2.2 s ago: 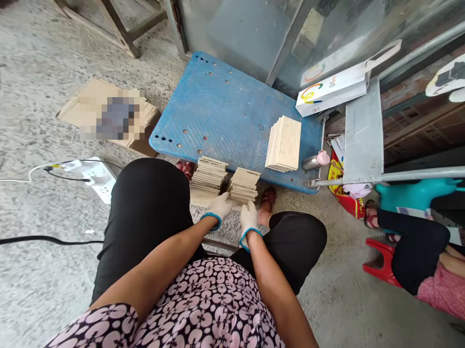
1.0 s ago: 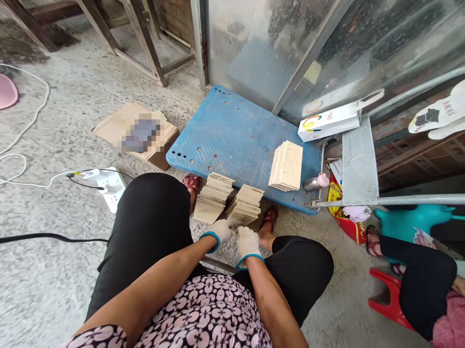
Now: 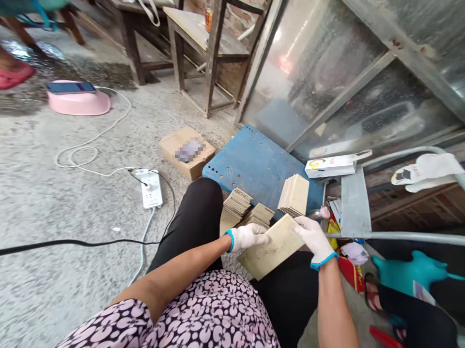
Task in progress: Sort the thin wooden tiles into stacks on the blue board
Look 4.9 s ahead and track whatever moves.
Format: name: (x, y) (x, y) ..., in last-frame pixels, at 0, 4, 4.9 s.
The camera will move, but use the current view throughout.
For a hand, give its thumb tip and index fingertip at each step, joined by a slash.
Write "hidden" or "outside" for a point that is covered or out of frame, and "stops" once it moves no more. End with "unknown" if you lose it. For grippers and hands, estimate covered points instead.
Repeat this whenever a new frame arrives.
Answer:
left hand: (270, 239)/(265, 244) (263, 156)/(263, 160) (264, 159)/(265, 163)

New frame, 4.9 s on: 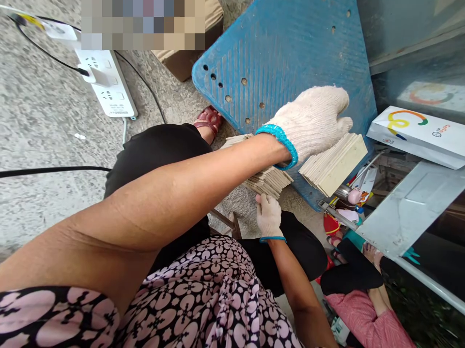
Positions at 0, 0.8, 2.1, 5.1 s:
thin wooden tile: hidden hidden (318, 157) (302, 131)
left hand: (346, 120)/(335, 127) (339, 137)/(329, 140) (330, 141)/(313, 149) (291, 182)/(290, 180)
right hand: (259, 204)/(260, 197) (261, 203)/(258, 198) (289, 177)/(326, 169) (307, 141)/(316, 145)

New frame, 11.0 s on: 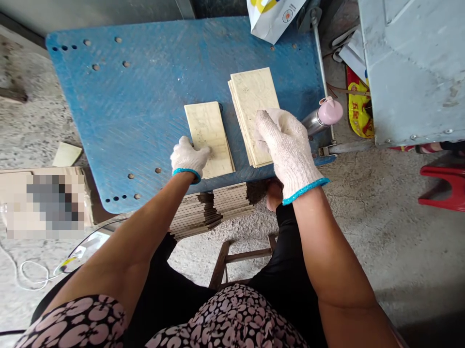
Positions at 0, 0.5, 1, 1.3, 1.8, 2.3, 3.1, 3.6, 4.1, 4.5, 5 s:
thin wooden tile: hidden hidden hidden hidden hidden hidden hidden (243, 222) (244, 229) (242, 233) (189, 205)
left hand: (211, 148)/(195, 146) (236, 161)/(192, 149) (235, 163)/(194, 148) (235, 162)/(194, 148) (233, 161)/(192, 145) (239, 240)/(232, 215) (235, 241)/(233, 217) (240, 243)/(242, 230) (240, 246)/(245, 231) (235, 241)/(229, 244) (170, 215)/(181, 212)

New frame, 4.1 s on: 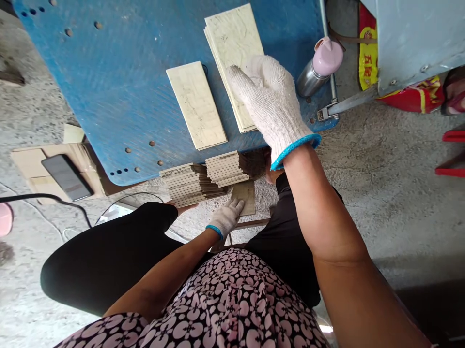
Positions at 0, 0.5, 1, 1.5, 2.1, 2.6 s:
thin wooden tile: (240, 199) (229, 197) (168, 167) (129, 162) (158, 139) (197, 108)
left hand: (237, 214)/(243, 201) (222, 204)/(218, 208) (146, 173)/(163, 174) (84, 164)/(122, 168) (85, 138)/(115, 141) (177, 192)/(184, 179)
right hand: (228, 64)/(253, 89) (217, 71)/(226, 78) (180, 167)/(179, 115) (173, 198)/(154, 136) (167, 148)/(182, 116) (177, 113)/(201, 86)

